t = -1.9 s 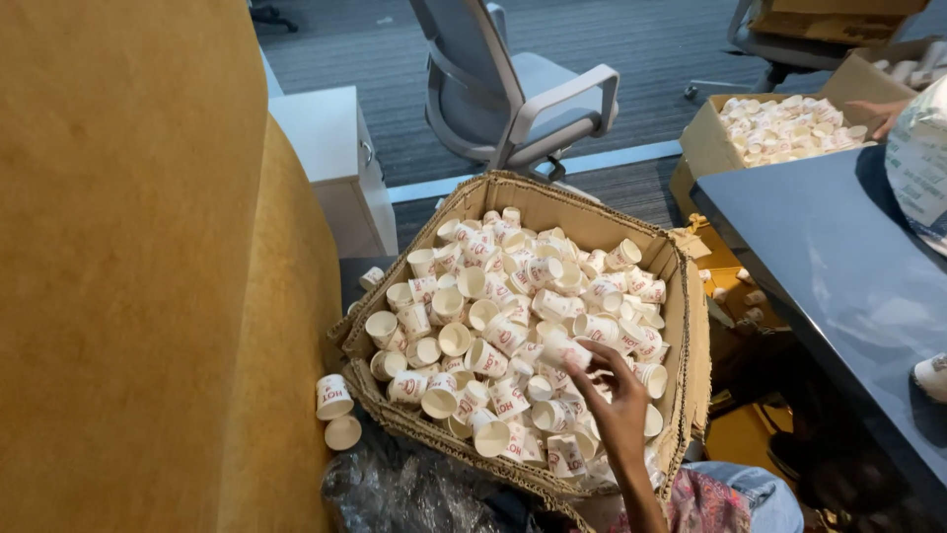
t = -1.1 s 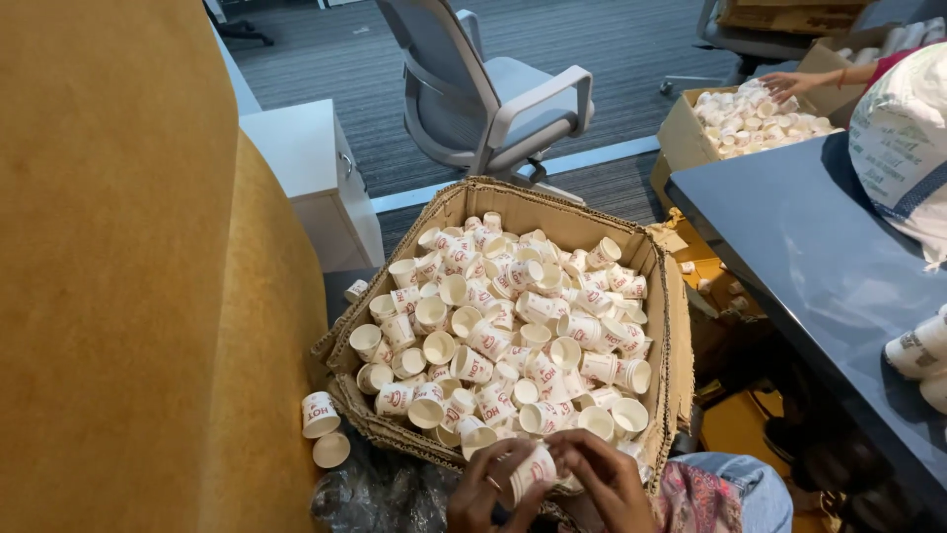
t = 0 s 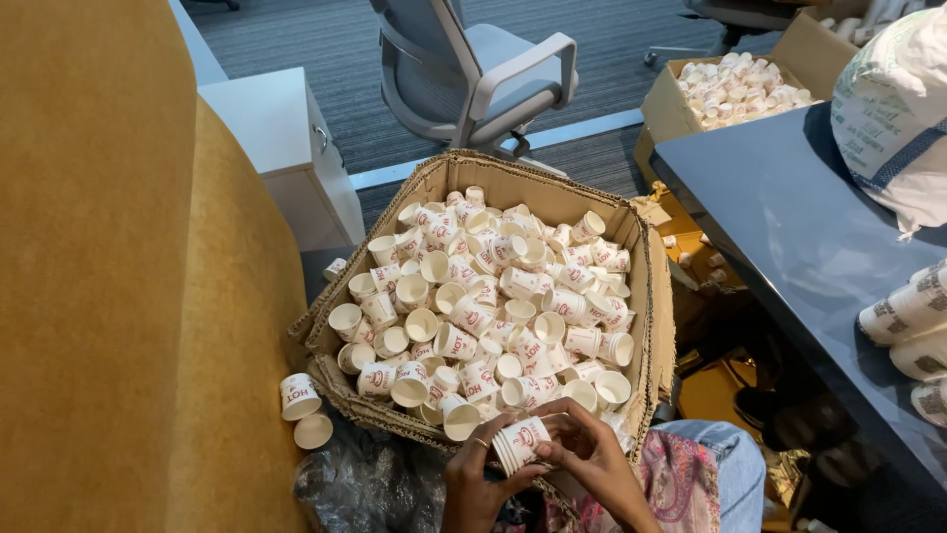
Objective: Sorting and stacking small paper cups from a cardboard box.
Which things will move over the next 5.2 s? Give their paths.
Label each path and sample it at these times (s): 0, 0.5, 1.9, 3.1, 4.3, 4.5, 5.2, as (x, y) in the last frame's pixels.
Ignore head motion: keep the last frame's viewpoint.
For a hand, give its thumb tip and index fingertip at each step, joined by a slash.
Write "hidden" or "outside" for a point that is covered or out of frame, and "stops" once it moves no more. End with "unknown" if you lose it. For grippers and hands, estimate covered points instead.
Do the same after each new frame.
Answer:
stack of white paper cups: (521, 444) (498, 449) (492, 448) (490, 445) (469, 435) (482, 437) (501, 443)
left hand: (540, 463)/(509, 415) (515, 463)/(486, 425) (511, 461)/(484, 417) (501, 455)/(479, 422) (469, 447)/(455, 416) (472, 446)/(467, 421) (507, 457)/(487, 422)
right hand: (540, 445)/(536, 417) (517, 366)/(541, 354) (541, 414)/(528, 423) (555, 401)/(556, 362) (499, 418)/(504, 396) (537, 412)/(536, 395) (537, 440)/(528, 398)

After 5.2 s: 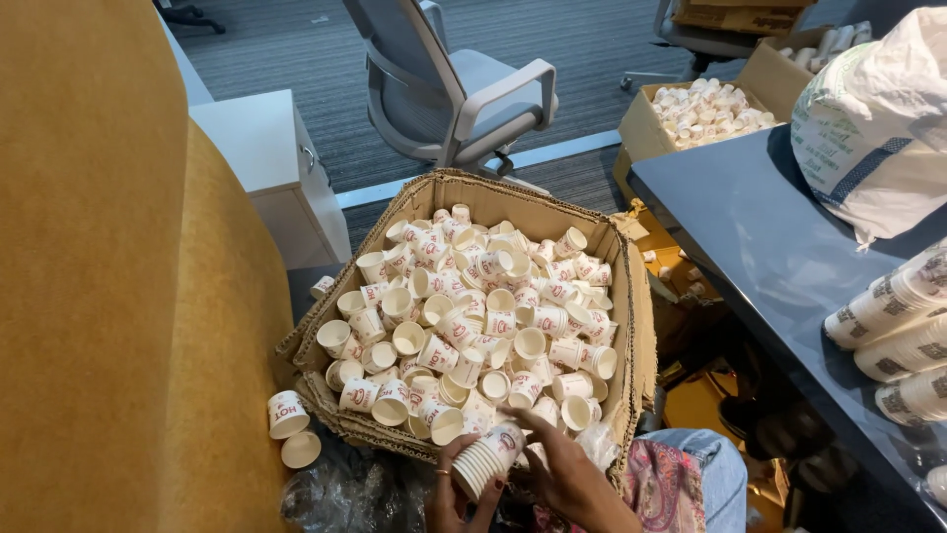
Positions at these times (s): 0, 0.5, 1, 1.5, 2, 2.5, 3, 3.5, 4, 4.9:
stack of white paper cups: (487, 459) (490, 462) (482, 454) (487, 458) (447, 447) (466, 448) (467, 455) (454, 456) (454, 447) (451, 448)
left hand: (493, 473)/(473, 439) (491, 474)/(474, 439) (481, 467)/(468, 435) (493, 475)/(474, 437) (450, 468)/(428, 434) (464, 468)/(444, 438) (462, 473)/(442, 441) (451, 474)/(430, 442) (450, 468)/(433, 437) (445, 469)/(427, 439)
right hand: (522, 455)/(513, 413) (551, 440)/(572, 382) (564, 404)/(577, 347) (536, 432)/(520, 400) (503, 408)/(487, 370) (521, 414)/(509, 391) (496, 375)/(501, 367) (496, 405)/(499, 376) (513, 411)/(512, 367) (529, 396)/(522, 379)

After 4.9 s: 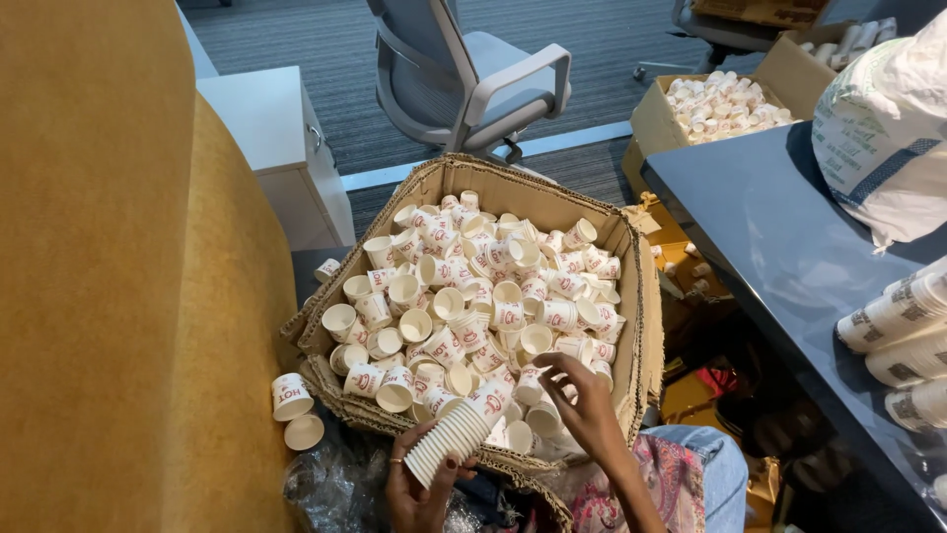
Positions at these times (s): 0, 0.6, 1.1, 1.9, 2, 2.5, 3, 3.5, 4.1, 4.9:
stack of white paper cups: (457, 434) (452, 434) (460, 442) (457, 439) (462, 440) (465, 441) (436, 446) (457, 442) (435, 435) (432, 434)
left hand: (451, 454)/(433, 424) (443, 454)/(428, 426) (456, 458)/(440, 430) (444, 458)/(427, 427) (450, 459)/(433, 428) (441, 460)/(433, 430) (414, 467)/(403, 437) (430, 463)/(421, 433) (411, 455)/(403, 430) (401, 456)/(396, 434)
right hand: (536, 386)/(529, 368) (529, 392)/(525, 365) (530, 403)/(510, 384) (540, 400)/(546, 366) (535, 411)/(521, 372) (515, 428)/(520, 356) (479, 432)/(491, 394) (531, 378)/(515, 371) (529, 345)/(538, 317) (500, 405)/(491, 382)

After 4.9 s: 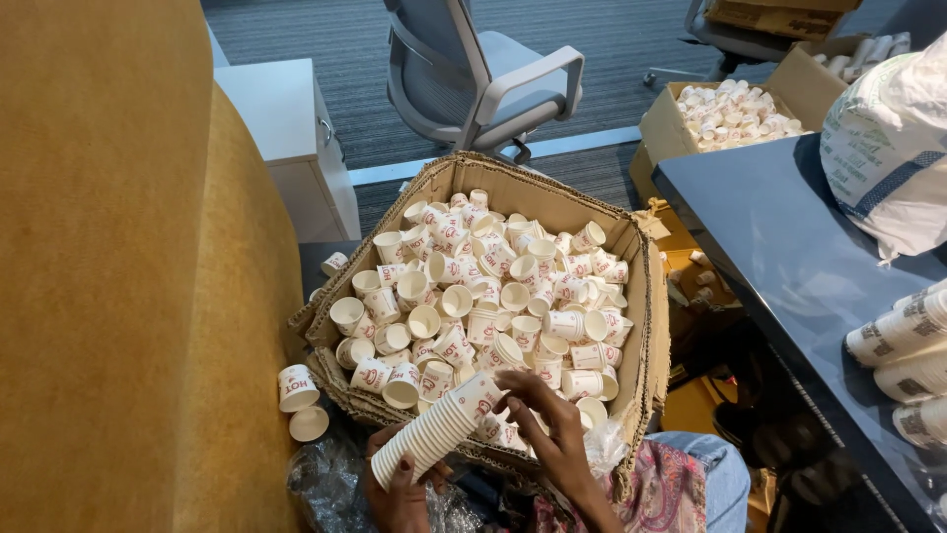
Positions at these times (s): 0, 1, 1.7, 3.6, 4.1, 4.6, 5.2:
stack of white paper cups: (438, 429) (450, 431) (417, 430) hidden hidden (624, 531) (605, 526)
clear plastic sleeve: hidden hidden hidden (451, 390) (533, 393) (571, 422) (578, 416)
left hand: (407, 449)/(401, 428) (423, 455)/(414, 430) (380, 445)/(389, 429) (430, 402)/(436, 390) (520, 405)/(526, 385) (541, 445)/(546, 430) (550, 459)/(568, 443)
right hand: (507, 403)/(498, 380) (523, 387)/(515, 383) (523, 343)/(519, 330) unknown

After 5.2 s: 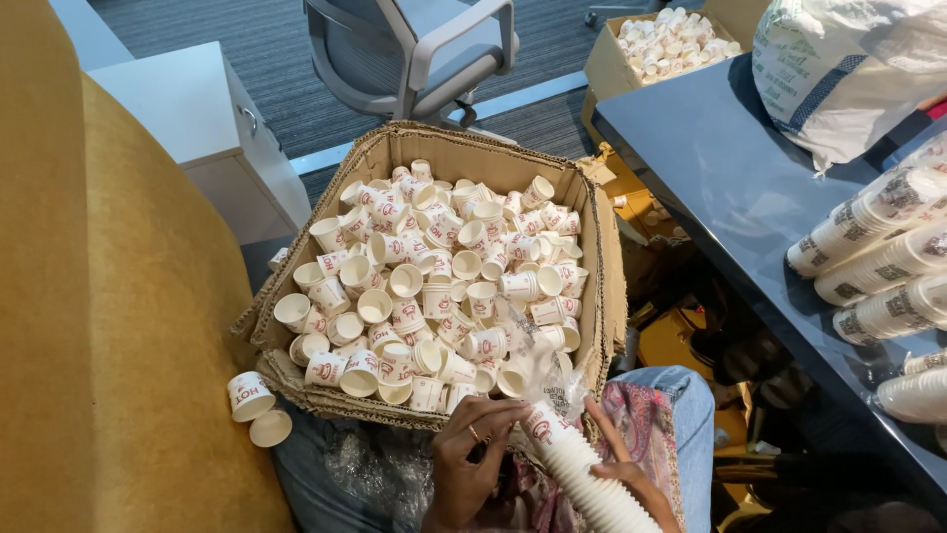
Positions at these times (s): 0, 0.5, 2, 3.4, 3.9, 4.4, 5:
stack of white paper cups: (584, 471) (580, 478) (553, 423) (580, 427) outside (922, 363) (922, 363)
clear plastic sleeve: (540, 373) (533, 375) (549, 417) (580, 419) outside (922, 363) (922, 363)
left hand: (509, 423)/(523, 405) (502, 429)/(515, 412) (588, 506)/(602, 499) unknown
right hand: (599, 469)/(591, 399) (595, 498)/(570, 461) (607, 447)/(636, 423) (607, 465)/(591, 421) (855, 374)/(944, 408) (691, 354)/(718, 351) (488, 376)/(487, 336)

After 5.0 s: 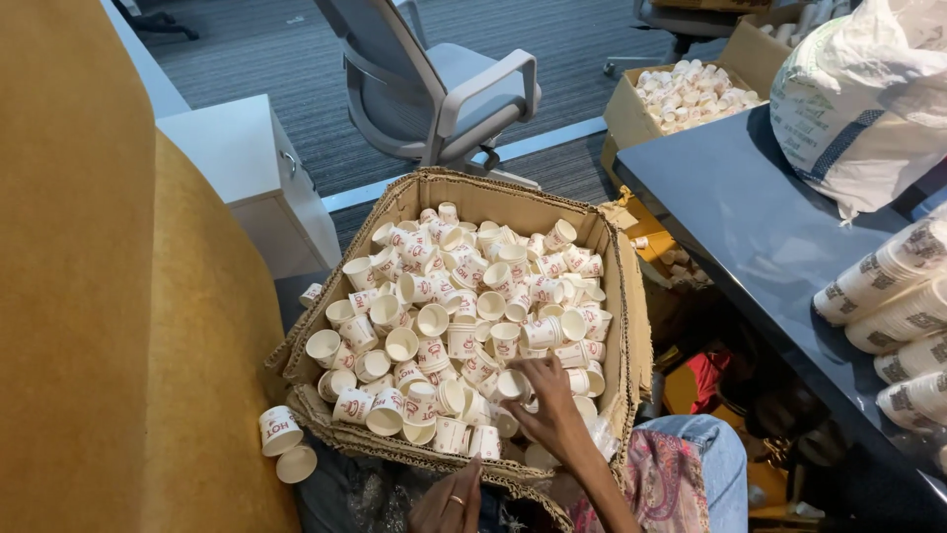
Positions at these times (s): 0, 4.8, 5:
short stack of white paper cups: hidden (457, 455) (487, 466)
left hand: (474, 476)/(473, 459) (467, 476)/(433, 440) (493, 485)/(466, 443)
right hand: (511, 407)/(509, 367) (562, 402)/(554, 379) (540, 413)/(553, 388)

